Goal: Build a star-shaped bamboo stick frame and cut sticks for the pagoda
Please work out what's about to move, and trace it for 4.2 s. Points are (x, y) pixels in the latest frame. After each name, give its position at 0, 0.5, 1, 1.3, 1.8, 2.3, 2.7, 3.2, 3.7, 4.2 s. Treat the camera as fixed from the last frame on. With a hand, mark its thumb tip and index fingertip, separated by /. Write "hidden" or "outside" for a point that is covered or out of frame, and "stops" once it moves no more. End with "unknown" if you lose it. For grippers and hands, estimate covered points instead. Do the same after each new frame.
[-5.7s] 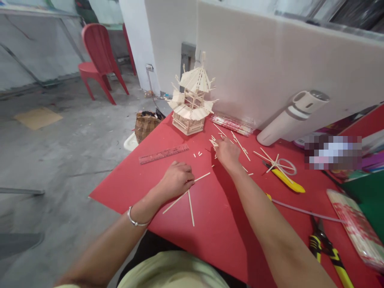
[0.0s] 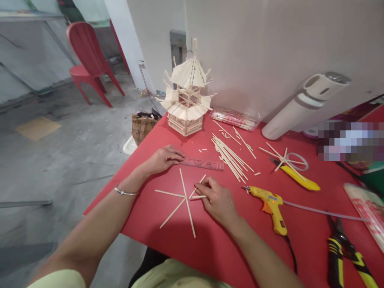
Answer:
clear plastic ruler: (199, 164) (206, 167) (206, 166) (207, 168) (207, 169) stops
left hand: (180, 161)/(185, 162) (187, 160)/(192, 163) (187, 160)/(192, 164) (187, 163)/(191, 167) stops

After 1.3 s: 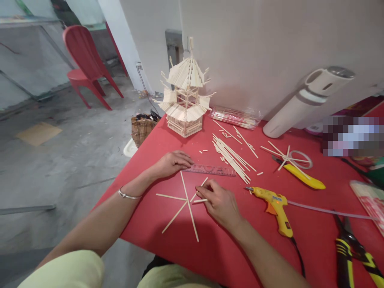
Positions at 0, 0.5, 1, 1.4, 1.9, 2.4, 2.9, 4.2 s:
short bamboo stick: (201, 201) (201, 201) (201, 201) (201, 201) (201, 201) (201, 201) (205, 201) (235, 213)

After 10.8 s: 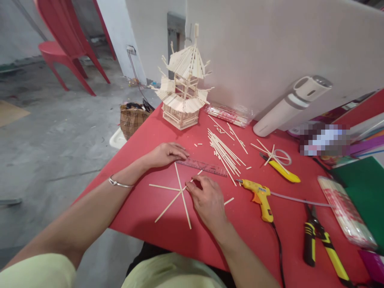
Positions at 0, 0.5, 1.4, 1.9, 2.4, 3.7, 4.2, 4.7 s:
partial star-shaped bamboo stick frame: (181, 190) (181, 190) (181, 190) (181, 190) (181, 191) (184, 193) (178, 197) (179, 199)
short bamboo stick: (193, 179) (193, 179) (194, 183) (194, 183) (194, 183) (194, 183) (194, 183) (196, 189)
left hand: (184, 157)/(187, 160) (183, 157)/(188, 159) (182, 155)/(184, 156) (173, 185)/(171, 187) (172, 189)/(166, 192) (176, 211)/(169, 219) (171, 216)/(167, 217) (171, 219)/(168, 219)
right hand: (191, 186)/(186, 183) (193, 185)/(189, 180) (259, 208)/(267, 204) (233, 225)/(233, 223) (194, 224)/(194, 229) (187, 216)/(182, 217) (198, 210)/(196, 218) (189, 201)/(189, 210)

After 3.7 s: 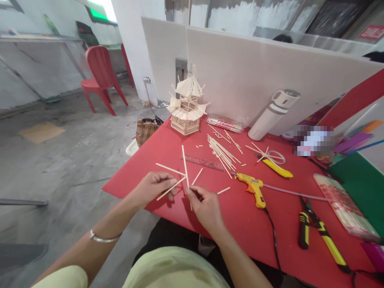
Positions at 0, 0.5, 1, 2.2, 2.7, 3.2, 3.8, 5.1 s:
partial star-shaped bamboo stick frame: (186, 176) (182, 180) (182, 182) (172, 168) (181, 175) (176, 176) (180, 180) (183, 183)
left hand: (179, 181)/(175, 191) (176, 189)/(173, 192) (176, 190)/(174, 194) (162, 171)/(163, 172) (170, 173)/(171, 176) (169, 176)/(169, 180) (171, 184)/(172, 189) (180, 177)/(181, 180)
right hand: (187, 189)/(185, 193) (197, 186)/(196, 196) (189, 179)/(190, 188) unknown

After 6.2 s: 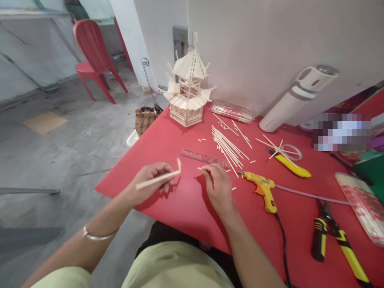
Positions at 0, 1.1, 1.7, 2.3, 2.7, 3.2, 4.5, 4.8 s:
partial star-shaped bamboo stick frame: (176, 172) (183, 185) (183, 184) (185, 179) stops
short bamboo stick: (205, 169) (204, 171) (200, 176) (199, 172) (199, 170) (199, 170) (198, 174) (203, 173)
left hand: (176, 174)/(174, 181) (179, 192)/(177, 192) (182, 183)/(180, 183) (183, 179)/(182, 180) (185, 179)/(183, 180) (183, 178)/(184, 180) (184, 164)/(185, 169) (185, 160)/(185, 166)
right hand: (204, 171)/(200, 171) (203, 174)/(200, 173) (196, 177)/(194, 177) (198, 177)/(191, 177) (197, 177)/(190, 175) (196, 177)/(190, 175) (194, 174)/(194, 174) (203, 167)/(201, 167)

